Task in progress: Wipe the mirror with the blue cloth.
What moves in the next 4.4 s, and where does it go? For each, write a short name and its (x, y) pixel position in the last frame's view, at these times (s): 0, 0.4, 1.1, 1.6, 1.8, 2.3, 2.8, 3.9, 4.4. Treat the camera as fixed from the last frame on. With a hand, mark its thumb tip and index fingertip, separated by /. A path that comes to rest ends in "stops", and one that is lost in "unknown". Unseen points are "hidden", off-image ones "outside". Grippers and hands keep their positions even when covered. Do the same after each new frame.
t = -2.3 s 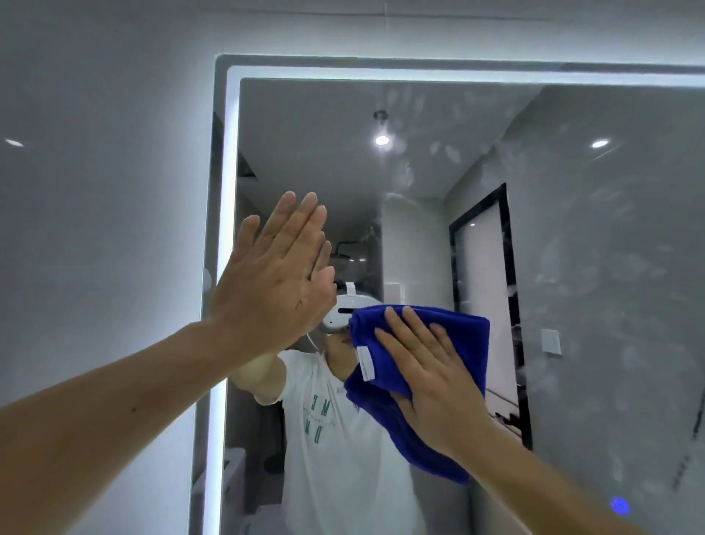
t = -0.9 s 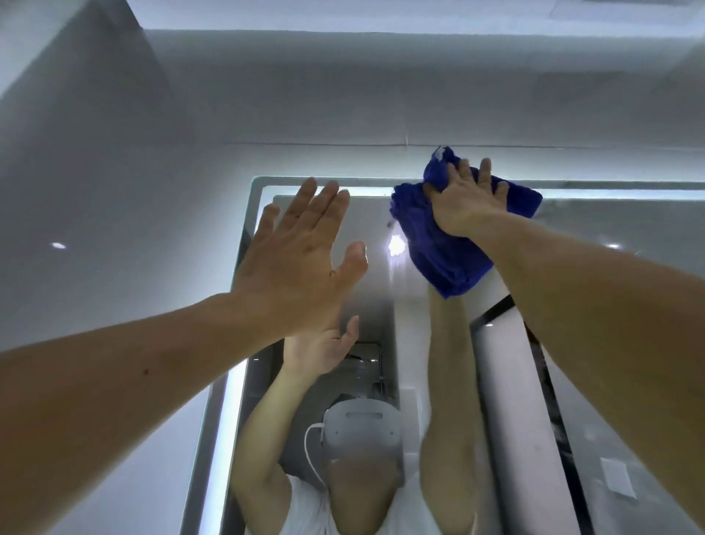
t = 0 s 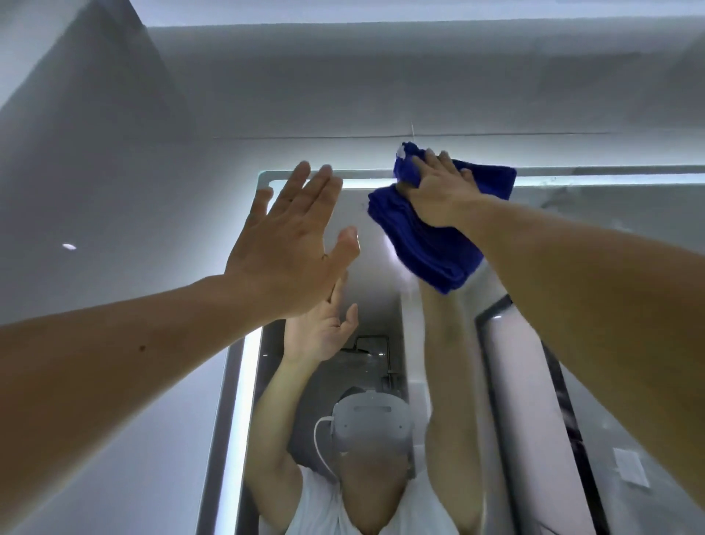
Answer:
blue cloth: (436, 214) (435, 303) (451, 228) (481, 469) (494, 528) (477, 228) (443, 220) (494, 506) outside
left hand: (349, 224)/(336, 166) (360, 237)/(343, 186) (380, 250)/(365, 194) (396, 248)/(376, 193) (397, 258)/(379, 202) (401, 236)/(385, 179) (372, 240)/(359, 185) (412, 495)/(393, 408) outside/(411, 520)
right hand: (401, 183)/(413, 156) (379, 304)/(372, 253) (420, 196)/(436, 165) (425, 502)/(406, 418) outside/(427, 489) (439, 199)/(457, 167) (398, 211)/(391, 172) outside/(409, 455) outside

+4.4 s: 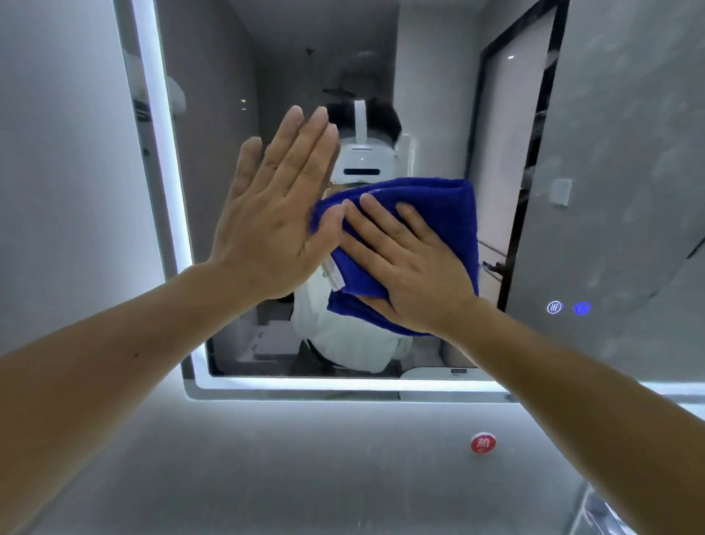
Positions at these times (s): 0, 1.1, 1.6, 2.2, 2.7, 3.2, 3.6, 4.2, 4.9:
blue cloth: (399, 254) (436, 347) (431, 366) (489, 225) (504, 204) (510, 172) (570, 37) (533, 94) outside
left hand: (333, 199)/(326, 128) (355, 286)/(344, 223) (342, 263)/(332, 193) (388, 213)/(383, 141) (435, 139)/(418, 61) (442, 34)/outside outside outside outside
right hand: (348, 280)/(341, 221) (436, 338)/(437, 302) (404, 384)/(386, 352) (431, 229)/(447, 177) (458, 197)/(470, 139) (457, 168)/(480, 113) (524, 20)/outside (489, 108)/(470, 53) outside

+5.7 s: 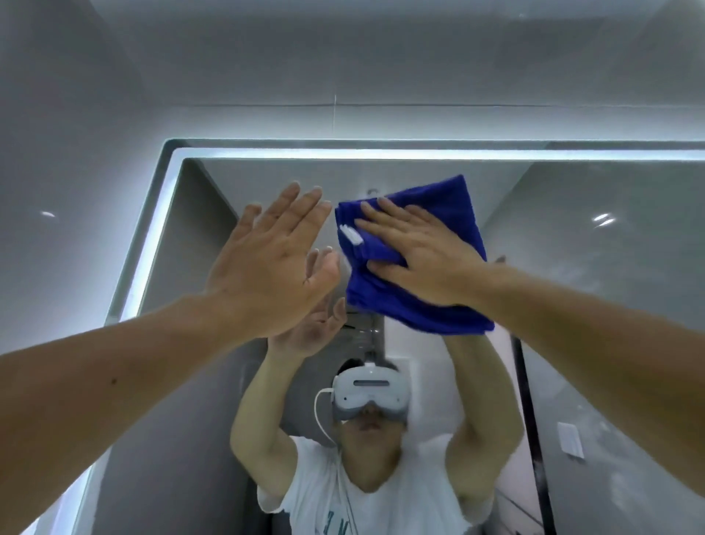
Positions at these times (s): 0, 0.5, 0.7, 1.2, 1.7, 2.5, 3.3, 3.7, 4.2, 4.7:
blue cloth: (413, 258) (456, 337) (449, 243) (418, 486) (455, 326) (498, 359) (518, 364) (459, 429) (446, 215) (439, 182)
left hand: (335, 251)/(328, 193) (334, 295)/(330, 236) (321, 294)/(317, 236) (335, 339)/(328, 274) (297, 370)/(293, 303) (324, 395)/(315, 330) (380, 389)/(368, 320) (374, 364)/(361, 299) (364, 266)/(357, 208) (346, 244)/(336, 180)
right hand: (368, 261)/(353, 218) (435, 366)/(390, 326) (415, 217)/(425, 183) (363, 511)/(350, 438) (413, 309)/(425, 264) (456, 337)/(477, 294) (475, 343)/(494, 298) (412, 423)/(398, 366) (413, 189)/(414, 159) (405, 162)/(402, 130)

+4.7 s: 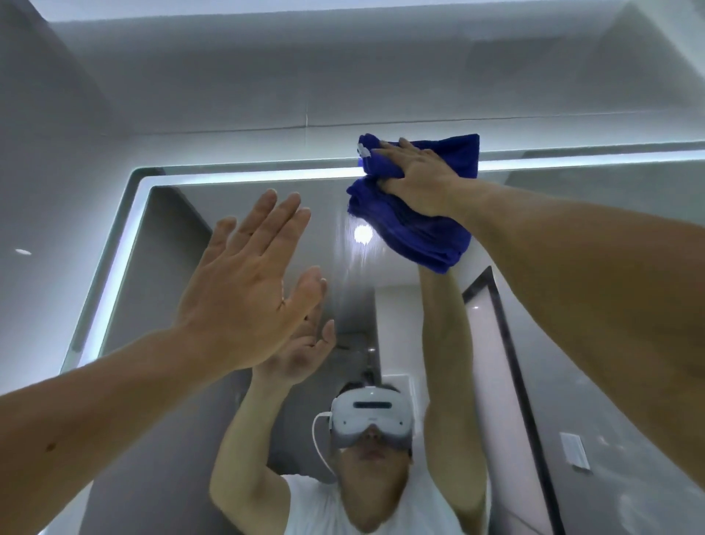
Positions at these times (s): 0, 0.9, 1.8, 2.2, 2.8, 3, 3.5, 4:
blue cloth: (414, 196) (420, 428) outside outside outside outside outside outside
left hand: (315, 265)/(305, 200) (329, 368)/(315, 294) outside/(318, 455) outside/(366, 442) outside/(406, 439) outside/(426, 427) (476, 533)/(427, 423) (481, 532)/(437, 421)
right hand: (379, 178)/(374, 147) (368, 446)/(339, 392) outside outside/(489, 473) outside/(682, 491) outside/(545, 482) outside/(624, 484) outside/(529, 483)

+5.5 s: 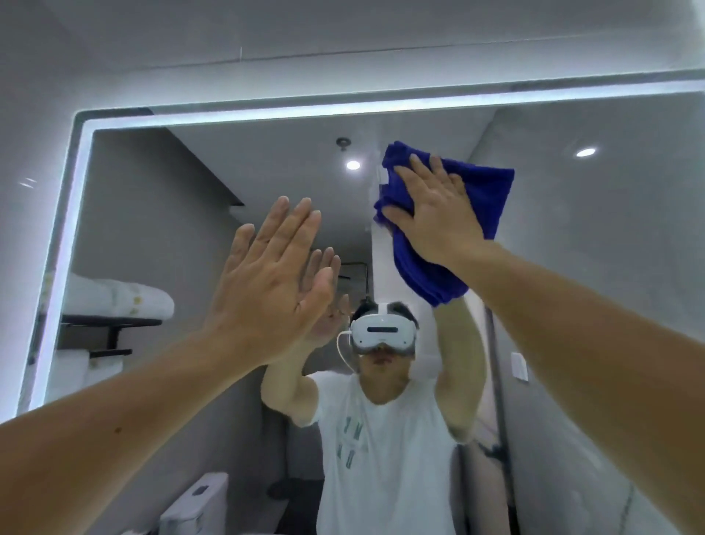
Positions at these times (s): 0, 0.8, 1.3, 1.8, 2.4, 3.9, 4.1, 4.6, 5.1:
blue cloth: (441, 216) (418, 173) (396, 267) (396, 144) (402, 241) (408, 431) (425, 448) outside outside
left hand: (325, 263)/(316, 204) (302, 238)/(295, 184) (305, 222)/(299, 169) (282, 209)/(281, 146) (279, 219)/(281, 164) (307, 388)/(297, 331) (327, 418)/(318, 355) (342, 460)/(333, 392) (373, 470)/(361, 400)
right hand: (387, 203)/(396, 168) (372, 155)/(382, 123) (349, 274)/(338, 236) (346, 122)/(357, 94) (362, 241)/(350, 200) (382, 477)/(352, 438) (400, 496)/(369, 455) outside/(467, 531) outside/(464, 531)

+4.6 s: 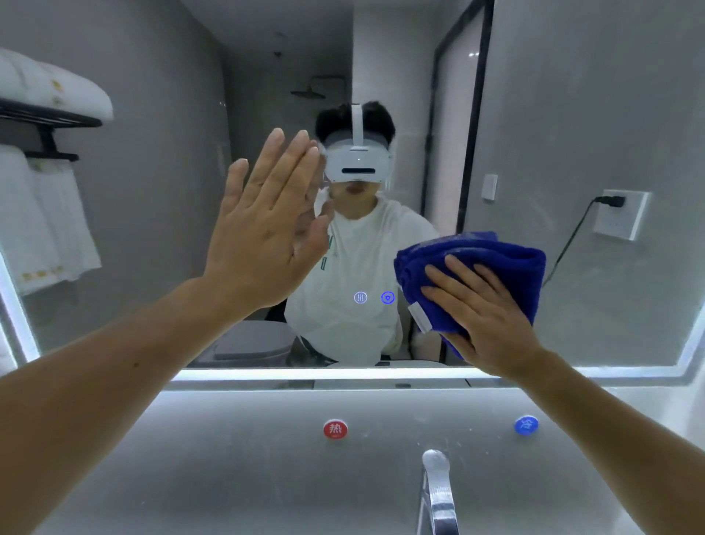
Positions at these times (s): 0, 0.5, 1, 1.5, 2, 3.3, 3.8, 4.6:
blue cloth: (471, 292) (469, 302) (461, 322) (417, 358) (275, 361) (435, 370) (342, 345) (452, 356)
left hand: (320, 208)/(309, 147) (351, 219)/(340, 159) (359, 233)/(351, 176) (315, 245)/(308, 189) (246, 250)/(234, 194) (262, 283)/(252, 232) (279, 282)/(268, 230) (349, 270)/(342, 212)
right hand: (438, 313)/(427, 279) (437, 310)/(424, 280) (431, 326)/(420, 299) (389, 369)/(374, 342) (257, 376)/(230, 345) (422, 389)/(391, 359) (322, 361)/(301, 333) (437, 376)/(413, 339)

